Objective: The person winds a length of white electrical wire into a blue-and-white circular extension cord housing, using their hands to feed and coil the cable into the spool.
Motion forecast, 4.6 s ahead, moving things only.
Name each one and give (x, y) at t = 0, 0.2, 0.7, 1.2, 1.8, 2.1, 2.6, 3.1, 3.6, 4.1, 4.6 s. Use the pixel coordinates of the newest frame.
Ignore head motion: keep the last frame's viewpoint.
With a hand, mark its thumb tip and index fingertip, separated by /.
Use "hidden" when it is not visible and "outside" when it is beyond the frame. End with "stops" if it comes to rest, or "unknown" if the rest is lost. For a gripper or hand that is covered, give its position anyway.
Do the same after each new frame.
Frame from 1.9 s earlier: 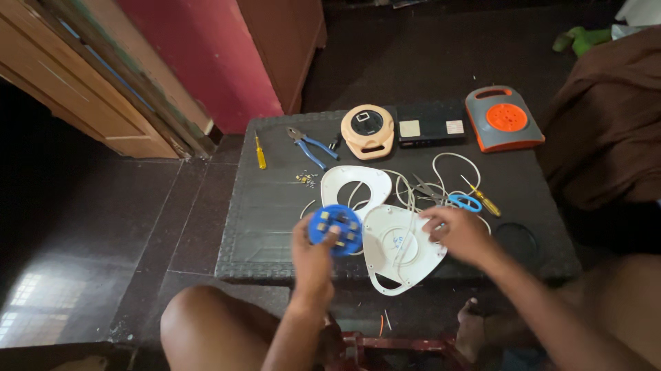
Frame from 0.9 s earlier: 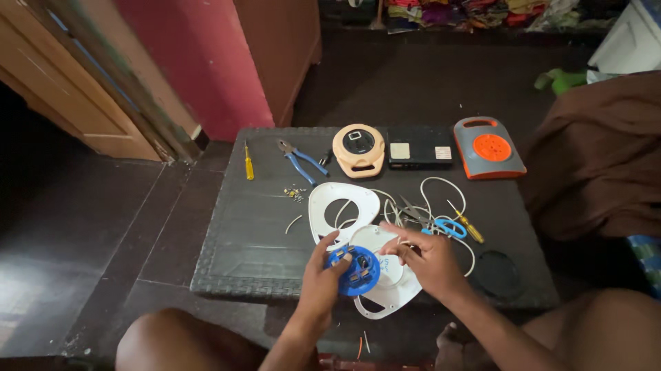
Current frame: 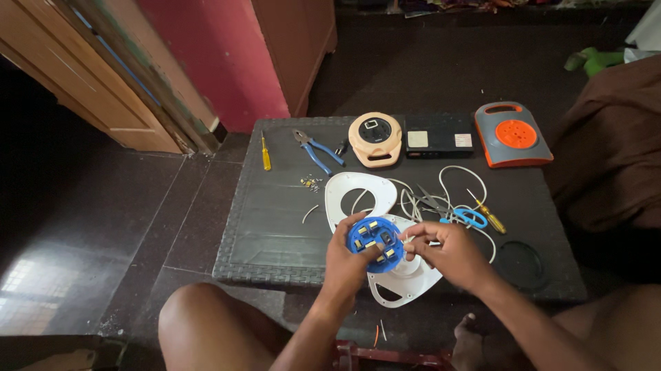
blue round socket plate: (376, 244) (379, 246) (380, 252) (381, 253) (382, 254) (382, 255) stops
left hand: (379, 248)/(364, 216) (366, 246)/(368, 218) (377, 241)/(371, 222) (387, 248)/(376, 224) (387, 249)/(376, 225) (386, 249)/(377, 225) (390, 254)/(379, 226) (390, 255)/(379, 226) (393, 256)/(380, 227) stops
right hand: (411, 245)/(405, 241) (408, 250)/(407, 246) (408, 256)/(405, 252) (408, 253)/(406, 251) (409, 256)/(408, 253) stops

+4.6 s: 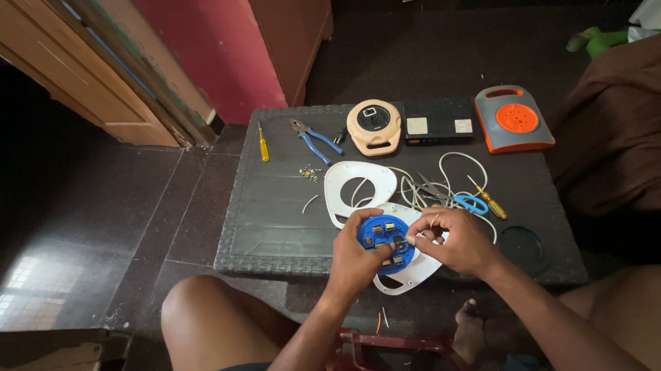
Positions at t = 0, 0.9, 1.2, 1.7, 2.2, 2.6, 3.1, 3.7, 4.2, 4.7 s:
right hand: (412, 242)/(411, 240) (404, 241)/(405, 235) (409, 247)/(398, 240) (409, 243)/(409, 233) (401, 252)/(396, 245) (407, 242)/(406, 234) (405, 241)/(406, 230) (412, 243)/(410, 229) (412, 243)/(411, 232) (409, 245)/(406, 229)

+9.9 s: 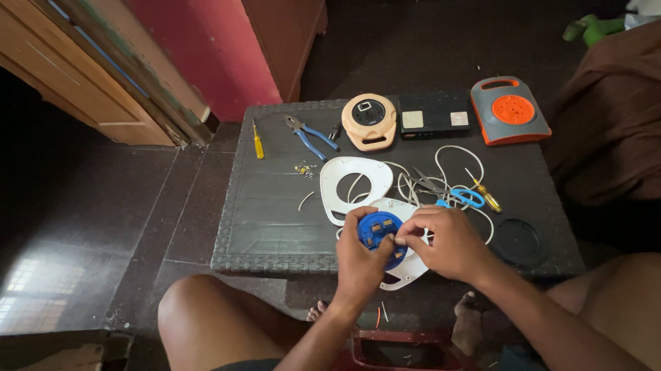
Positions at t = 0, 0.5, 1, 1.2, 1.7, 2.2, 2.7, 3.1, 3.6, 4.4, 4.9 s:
right hand: (399, 242)/(401, 237) (406, 238)/(407, 234) (409, 233)/(410, 229) (410, 239)/(411, 237) (409, 233)/(411, 228) (409, 237)/(404, 230) (403, 240)/(403, 231) (406, 236)/(403, 229) stops

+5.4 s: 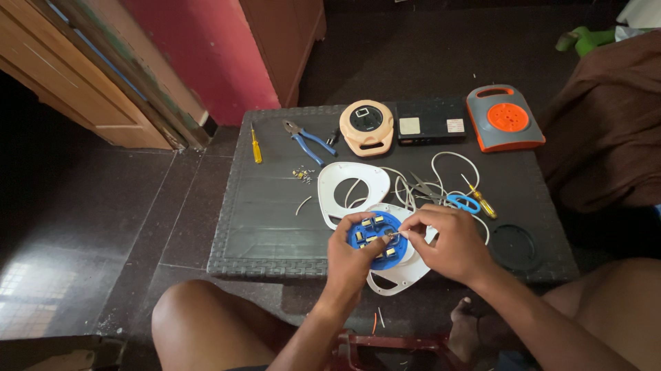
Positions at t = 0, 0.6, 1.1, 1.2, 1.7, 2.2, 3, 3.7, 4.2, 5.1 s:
blue round socket plate: (378, 239) (373, 240) (376, 239) (376, 238) (378, 240) (378, 238) (376, 238) (377, 235) (372, 240) (360, 231)
left hand: (387, 239)/(376, 218) (382, 237)/(368, 217) (384, 238)/(374, 219) (384, 238)/(375, 219) (392, 241)/(376, 221) (389, 239)/(376, 219) (387, 239)/(366, 223) (384, 241)/(374, 214) (377, 236)/(363, 212) (349, 210)/(357, 207)
right hand: (404, 232)/(404, 227) (400, 245)/(400, 238) (395, 239)/(393, 235) (396, 237)/(398, 233) (400, 236)/(399, 232) (403, 239)/(403, 231) (400, 237)/(404, 234) (399, 244)/(402, 238) (394, 243)/(398, 235) (396, 231)/(396, 234)

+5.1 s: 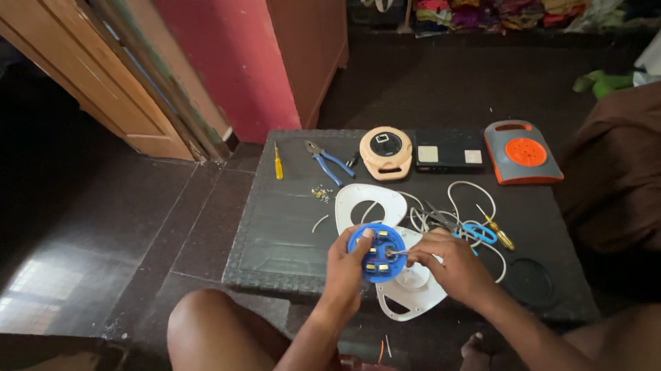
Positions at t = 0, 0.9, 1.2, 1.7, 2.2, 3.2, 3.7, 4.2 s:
blue round socket plate: (377, 253) (361, 241) (367, 246) (399, 250) (409, 261) (417, 286) (418, 281) (421, 275)
black round cover: (530, 281) (530, 281) (517, 274) (512, 260) (483, 256) (454, 270) (482, 272) (462, 285)
left hand: (368, 231)/(375, 229) (354, 238)/(345, 226) (368, 254)/(350, 227) (397, 267)/(392, 237) (401, 277)/(408, 244) (408, 294)/(420, 260) (407, 273)/(403, 244) (418, 271)/(418, 253)
right hand: (413, 255)/(412, 258) (446, 262)/(453, 262) (497, 288)/(520, 239) (499, 272)/(501, 224) (492, 251)/(455, 221) (450, 290)/(443, 233) (487, 267)/(465, 238) (425, 303)/(457, 244)

